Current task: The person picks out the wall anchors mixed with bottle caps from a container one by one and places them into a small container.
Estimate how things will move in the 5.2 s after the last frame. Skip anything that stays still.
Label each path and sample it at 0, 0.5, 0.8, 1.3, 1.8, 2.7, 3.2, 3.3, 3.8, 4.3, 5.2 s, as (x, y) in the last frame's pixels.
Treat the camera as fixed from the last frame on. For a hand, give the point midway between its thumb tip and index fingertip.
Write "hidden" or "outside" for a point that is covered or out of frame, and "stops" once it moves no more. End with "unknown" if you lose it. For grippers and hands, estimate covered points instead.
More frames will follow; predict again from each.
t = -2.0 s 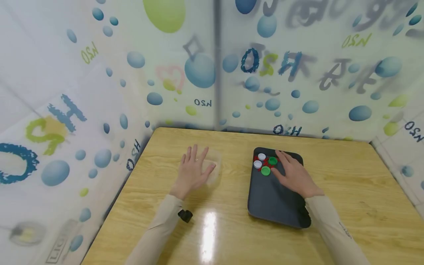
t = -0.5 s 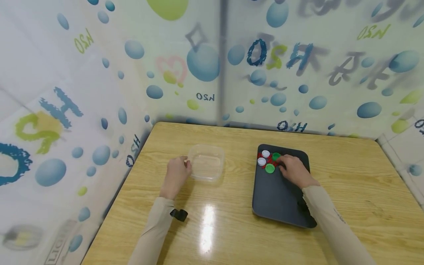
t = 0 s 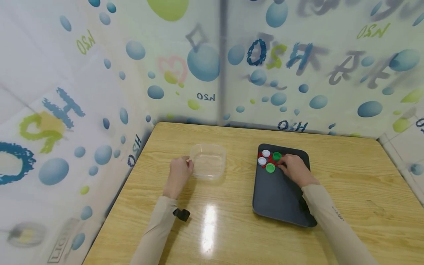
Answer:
red wall anchor: hidden (279, 163) (280, 163) (283, 155) (277, 150) (258, 148) (243, 149) (240, 150) (225, 154) (214, 156) (213, 167)
right hand: (275, 166) (276, 165) (280, 163) (282, 159) (276, 154) (257, 151) (242, 153) (238, 153) (224, 156) (213, 159) (216, 157)

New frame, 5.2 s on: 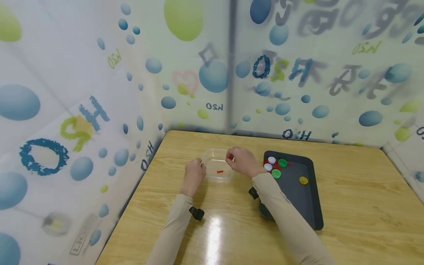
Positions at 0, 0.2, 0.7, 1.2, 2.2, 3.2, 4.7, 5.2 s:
red wall anchor: hidden hidden hidden hidden hidden (281, 169) (283, 163) (281, 159)
right hand: (224, 161) (231, 160) (252, 159) (268, 160) (278, 166) (278, 169) (282, 165) (280, 162)

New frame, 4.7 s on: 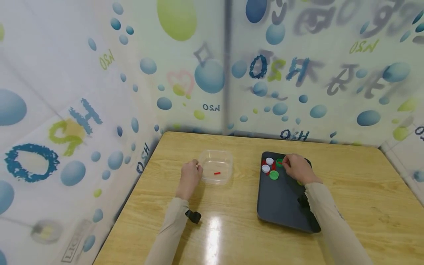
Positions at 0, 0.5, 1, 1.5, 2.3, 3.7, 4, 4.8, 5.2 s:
red wall anchor: (281, 163) (278, 160) (275, 160) (266, 158) (251, 158) (218, 162) (215, 167) (208, 182) (208, 182)
right hand: (280, 166) (278, 163) (273, 161) (265, 160) (249, 160) (217, 163) (214, 163) (226, 160) (233, 160)

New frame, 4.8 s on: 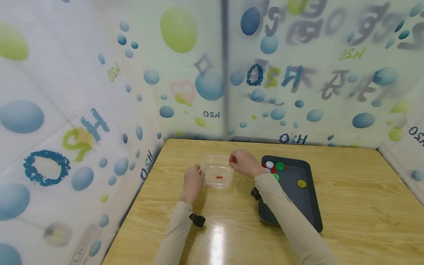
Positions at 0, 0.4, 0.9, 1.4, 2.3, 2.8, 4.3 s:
right hand: (227, 163) (233, 163) (245, 160) (259, 160) (270, 165) (273, 170) (274, 174)

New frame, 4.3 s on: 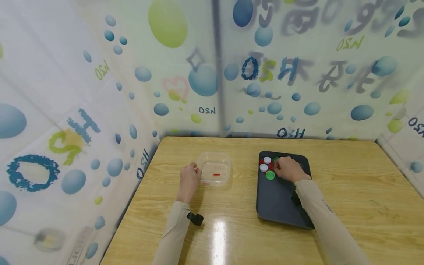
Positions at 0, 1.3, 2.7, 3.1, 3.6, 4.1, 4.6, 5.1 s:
red wall anchor: (274, 169) (266, 158) (237, 157) (227, 159) (219, 162) stops
right hand: (272, 170) (266, 159) (236, 159) (226, 160) (219, 162) (216, 162) (223, 159) (238, 159)

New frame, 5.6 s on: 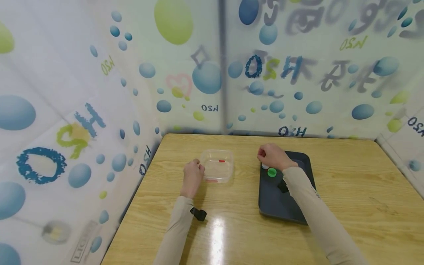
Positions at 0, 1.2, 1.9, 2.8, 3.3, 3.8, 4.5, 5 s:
red wall anchor: hidden (271, 166) (271, 166) (271, 166) (270, 161) (263, 158) (244, 156) (232, 158)
right hand: (255, 157) (272, 165) (268, 168) (271, 169) (270, 164) (262, 160) (244, 158) (233, 159)

